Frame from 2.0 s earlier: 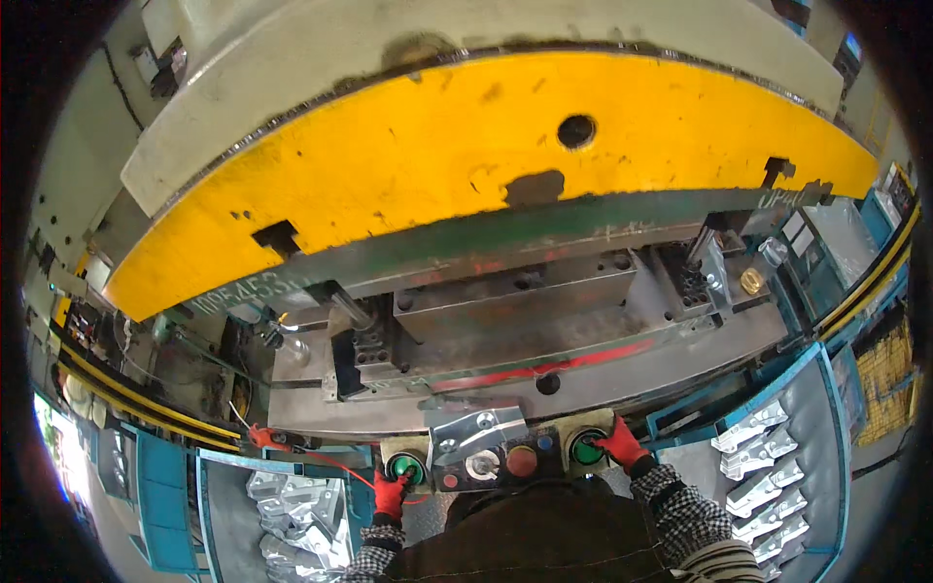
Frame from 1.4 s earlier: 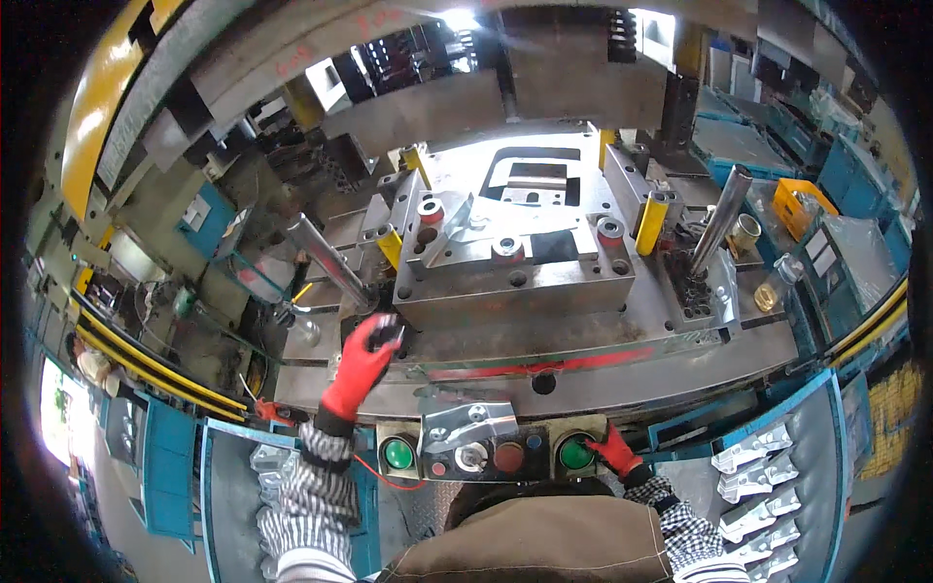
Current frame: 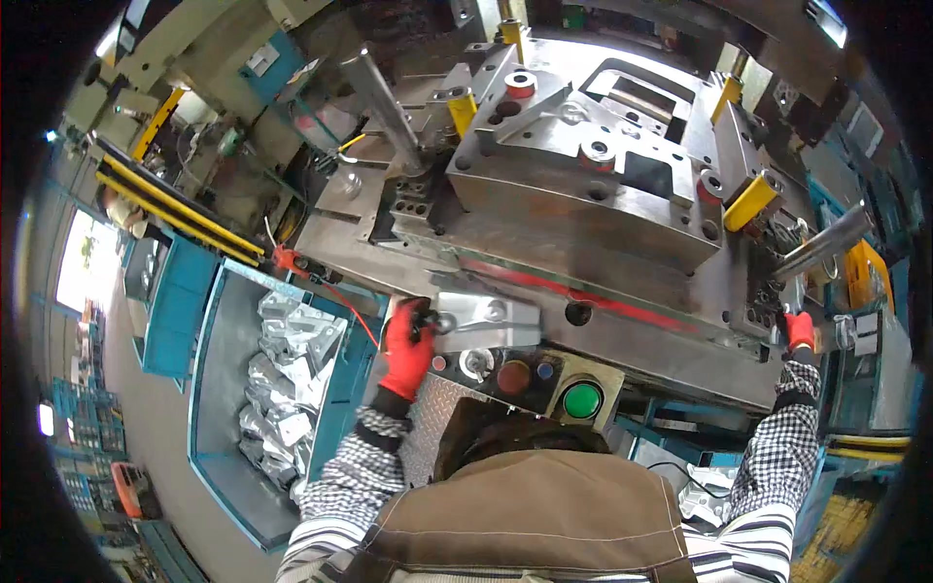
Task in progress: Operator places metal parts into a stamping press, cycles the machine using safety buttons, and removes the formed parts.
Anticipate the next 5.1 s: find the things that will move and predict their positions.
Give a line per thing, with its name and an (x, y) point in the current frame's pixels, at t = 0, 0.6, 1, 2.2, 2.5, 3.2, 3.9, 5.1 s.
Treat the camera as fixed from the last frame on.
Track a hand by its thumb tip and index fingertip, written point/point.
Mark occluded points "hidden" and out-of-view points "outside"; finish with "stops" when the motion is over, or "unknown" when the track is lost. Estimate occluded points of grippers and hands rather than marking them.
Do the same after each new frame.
stamped silver metal bracket: (793, 291) (804, 358) (723, 269) (597, 120) (597, 120) (597, 120) (597, 120) (616, 116)
left hand: (427, 326)/(423, 299) (440, 338)/(414, 306) (440, 323)/(434, 296) (394, 334)/(370, 313) (401, 345)/(388, 324) (408, 338)/(396, 319) (403, 343)/(398, 326) (494, 81)/(506, 44)
right hand: (784, 313)/(796, 317) (798, 406)/(800, 393) (753, 300)/(764, 253) (639, 405)/(639, 371) (582, 398)/(605, 373) (586, 396)/(612, 374) (583, 398)/(605, 371) (781, 337)/(805, 334)

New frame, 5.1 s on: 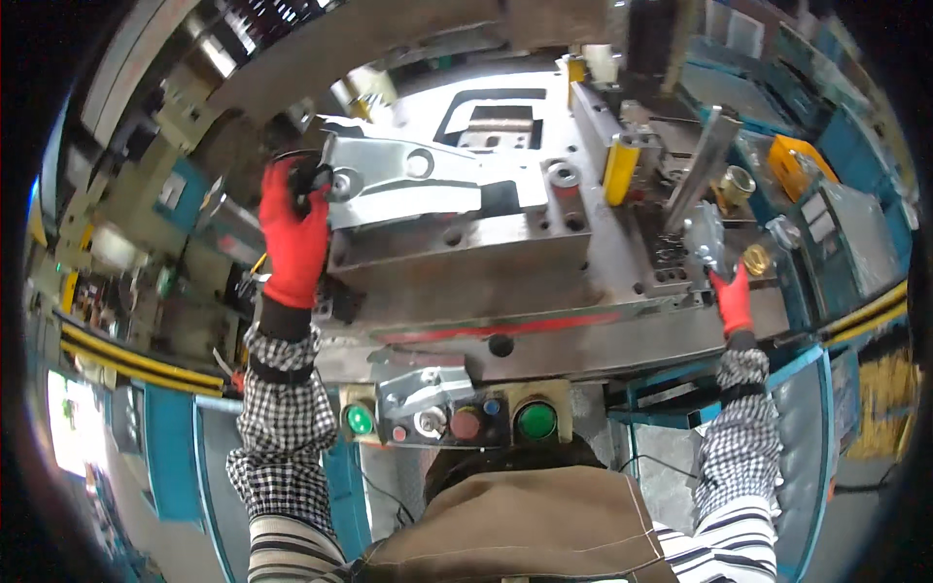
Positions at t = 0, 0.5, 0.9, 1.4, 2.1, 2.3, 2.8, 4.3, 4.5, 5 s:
stamped silver metal bracket: (405, 178) (417, 391) stops
stamped silver metal bracket: (706, 240) (714, 223) (724, 253) (658, 335) (443, 169) (451, 168) (427, 177) stops
left hand: (308, 195)/(304, 159) (374, 409)/(361, 383) (380, 413)/(355, 399) (386, 404)/(369, 384) (344, 467)/(328, 454) (340, 460)/(326, 448) (356, 426)/(337, 415) (361, 428)/(348, 417) (359, 430)/(356, 423) (329, 219)/(308, 195)
right hand: (712, 269)/(737, 253) (714, 241)/(733, 238) (736, 277)/(746, 267) (694, 340)/(698, 302) (480, 153)/(473, 155) (479, 155)/(474, 153) (577, 422)/(566, 389) (542, 412)/(560, 379) (540, 417)/(557, 382) (551, 413)/(562, 382)

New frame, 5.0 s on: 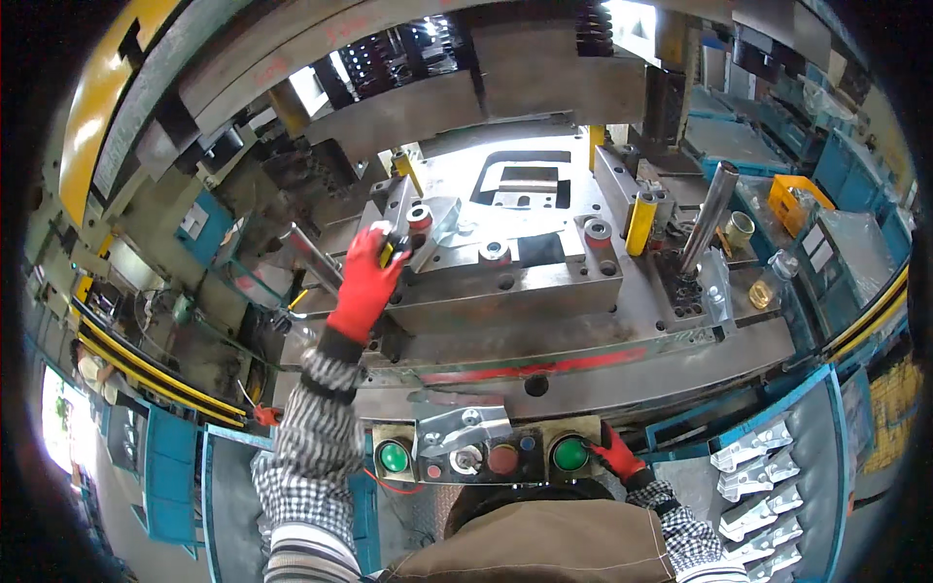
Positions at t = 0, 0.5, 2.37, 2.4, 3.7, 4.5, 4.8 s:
stamped silver metal bracket: (488, 226) (487, 221) (464, 421) stops
stamped silver metal bracket: (714, 286) (714, 286) (552, 226) (549, 217) (486, 228) stops
left hand: (404, 254)/(385, 231) (430, 203)/(417, 183) (421, 432)/(408, 414) (420, 432)/(406, 414) (395, 467)/(378, 450) stops
right hand: (584, 447)/(592, 419) (696, 399)/(709, 381) (606, 229)/(595, 216) (587, 210)/(577, 204) (579, 456)/(583, 425) (573, 453)/(591, 421) (569, 453)/(586, 421)

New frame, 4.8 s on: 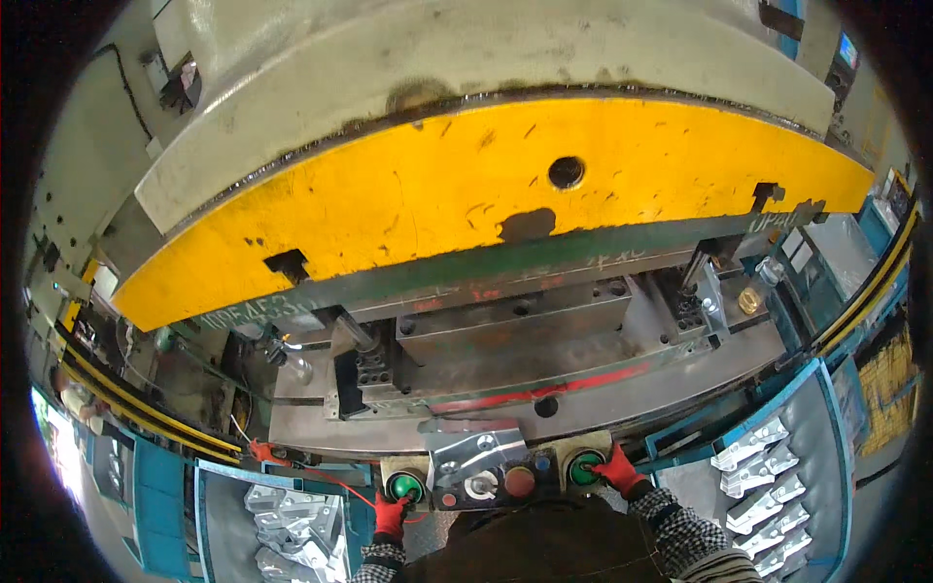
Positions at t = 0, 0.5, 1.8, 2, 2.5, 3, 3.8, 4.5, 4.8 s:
stamped silver metal bracket: (502, 253) (502, 253) (433, 394) (479, 453) stops
stamped silver metal bracket: (710, 296) (710, 296) (712, 284) (713, 283) (729, 299) (685, 326) (500, 248) stops
left hand: (409, 494)/(388, 479) (382, 476)/(376, 468) (346, 422)/(336, 392) (430, 480)/(419, 458) (435, 477)/(411, 465) (441, 465)/(421, 447) (385, 535)/(366, 526) (409, 491)/(384, 477) (409, 490)/(385, 478)
right hand: (583, 468)/(596, 436) (579, 469)/(587, 438) (704, 304)/(717, 297) (706, 301)/(721, 294) (744, 318)/(751, 317) (720, 329)/(714, 294) (527, 238)/(521, 237) (591, 466)/(594, 439) (587, 466)/(597, 439)

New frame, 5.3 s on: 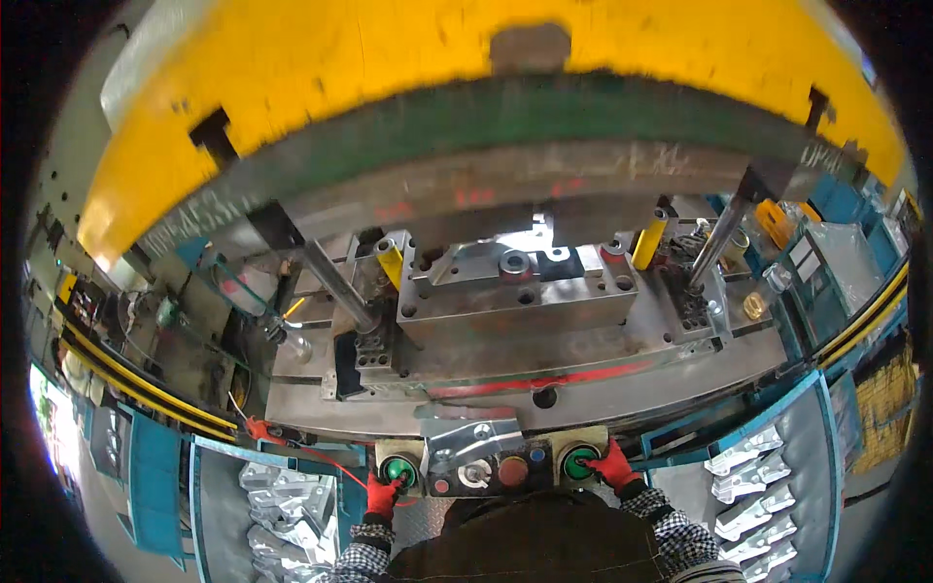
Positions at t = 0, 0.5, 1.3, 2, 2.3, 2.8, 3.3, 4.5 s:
stamped silver metal bracket: (507, 248) (509, 244) (513, 238) (441, 371) (489, 440) (472, 434) stops
stamped silver metal bracket: (716, 302) (716, 302) (716, 302) (718, 288) (721, 282) (747, 358) (565, 249) (514, 240)
left hand: (400, 472)/(382, 457) (401, 474)/(385, 458) (475, 228)/(458, 206) (336, 402)/(325, 371) (434, 465)/(426, 441) (435, 468)/(404, 448) (435, 458)/(417, 437) (391, 475)/(356, 461)
right hand: (578, 462)/(593, 435) (580, 462)/(593, 432) (667, 433)/(679, 418) (710, 308)/(726, 313) (715, 294)/(732, 285) (765, 389)/(763, 376) (611, 246)/(597, 228) (620, 456)/(618, 426)

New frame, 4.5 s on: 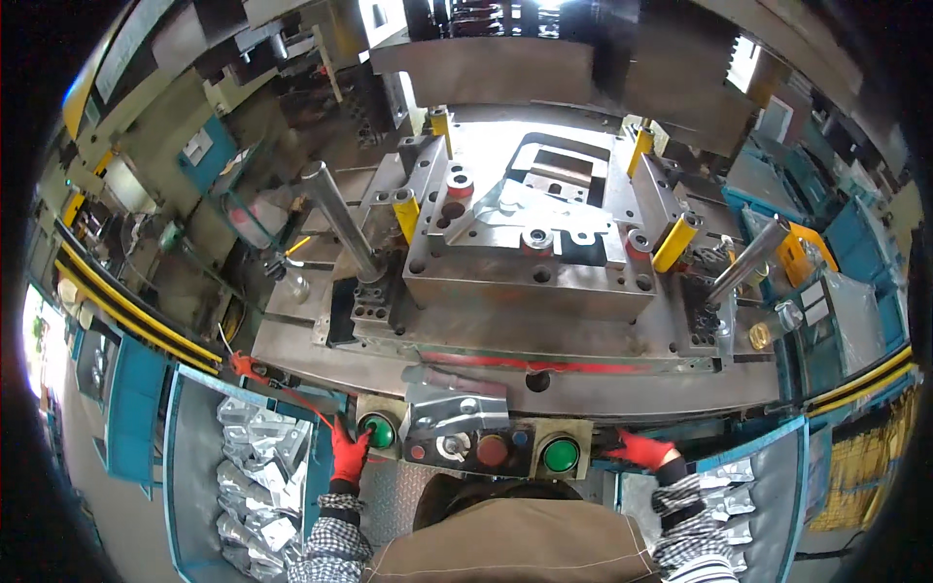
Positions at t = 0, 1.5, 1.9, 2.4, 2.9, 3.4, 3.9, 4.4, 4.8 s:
stamped silver metal bracket: (534, 213) (534, 213) (534, 213) (525, 213) (477, 258) (476, 415) (459, 402) (461, 406) (450, 410)
stamped silver metal bracket: (725, 328) (725, 328) (725, 328) (725, 328) (730, 313) (735, 306) (761, 383) (580, 220) (518, 217)
left hand: (367, 432)/(335, 412) (384, 432)/(370, 415) (408, 320)/(407, 299) (501, 187)/(488, 165) (371, 267)/(359, 232) (421, 426)/(413, 403) (418, 431)/(392, 402) (416, 420)/(400, 394) (350, 477)/(332, 459)
right hand: (601, 457)/(604, 425) (563, 454)/(587, 427) (578, 449)/(586, 428) (683, 447)/(687, 439) (725, 333)/(730, 340) (729, 328)/(743, 330) (748, 400)/(757, 383) (630, 224)/(620, 215) (565, 215)/(547, 213)

